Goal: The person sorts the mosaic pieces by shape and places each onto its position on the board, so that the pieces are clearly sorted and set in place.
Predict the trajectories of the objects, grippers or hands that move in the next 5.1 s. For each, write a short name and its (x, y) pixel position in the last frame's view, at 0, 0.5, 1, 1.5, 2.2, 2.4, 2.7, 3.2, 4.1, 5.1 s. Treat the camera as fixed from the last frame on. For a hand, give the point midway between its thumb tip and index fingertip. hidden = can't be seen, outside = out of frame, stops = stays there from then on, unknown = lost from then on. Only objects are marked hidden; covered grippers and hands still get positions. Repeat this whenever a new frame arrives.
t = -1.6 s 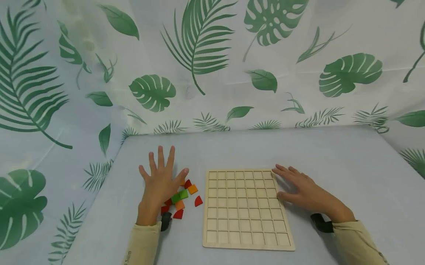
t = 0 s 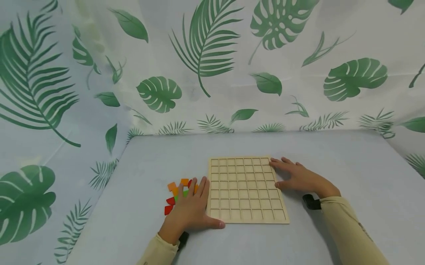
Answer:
orange square tile: (185, 182) (185, 182) (185, 182) (184, 180) (180, 178) (180, 172) (185, 164) (194, 155) (223, 155) (253, 164)
left hand: (224, 201) (213, 191) (182, 175) (191, 181) (184, 177) (185, 170) (189, 162) (199, 153) (228, 154) (257, 161)

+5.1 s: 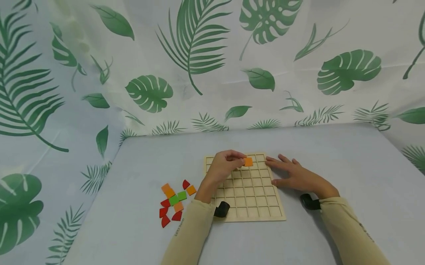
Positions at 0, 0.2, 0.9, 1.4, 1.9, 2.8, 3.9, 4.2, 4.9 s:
orange square tile: (248, 162) (252, 163) (263, 169) (262, 170) stops
left hand: (252, 159) (257, 160) (268, 165) (268, 167) (268, 169) (255, 158) (206, 165) (198, 173) (196, 186)

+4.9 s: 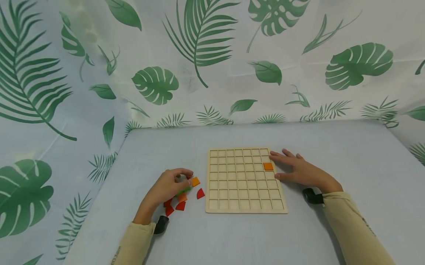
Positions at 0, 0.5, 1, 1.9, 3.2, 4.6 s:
orange square tile: (195, 182) (195, 181) (195, 181) (198, 171) (223, 161) (254, 158)
left hand: (200, 179) (202, 183) (201, 181) (204, 171) (228, 159) (258, 155)

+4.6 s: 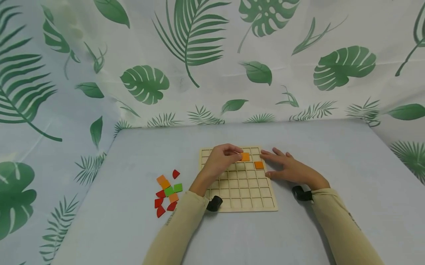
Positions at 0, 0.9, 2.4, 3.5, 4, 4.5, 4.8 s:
orange square tile: (245, 157) (251, 162) (251, 165) stops
left hand: (250, 155) (256, 161) (255, 162) (243, 154) (231, 156) (213, 158) (197, 155)

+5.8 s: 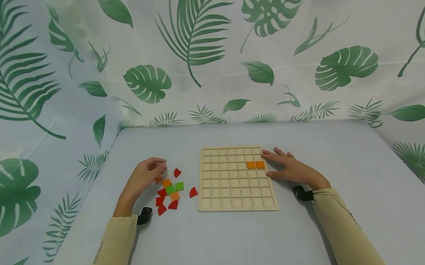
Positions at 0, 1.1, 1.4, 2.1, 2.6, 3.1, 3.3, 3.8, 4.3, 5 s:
orange square tile: (167, 183) (168, 178) (169, 177) (172, 166) (179, 164) (192, 159) (196, 157) (207, 154) (217, 155) (230, 157)
left hand: (174, 165) (174, 179) (175, 177) (179, 164) (184, 162) (196, 158) (201, 156) (211, 153) (222, 152) (235, 154)

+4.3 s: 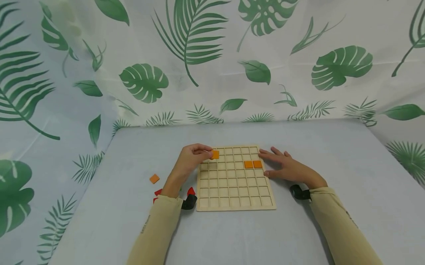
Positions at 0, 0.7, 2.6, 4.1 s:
orange square tile: (215, 155) (228, 156) (240, 164) (239, 164)
left hand: (220, 152) (233, 153) (246, 161) (221, 152)

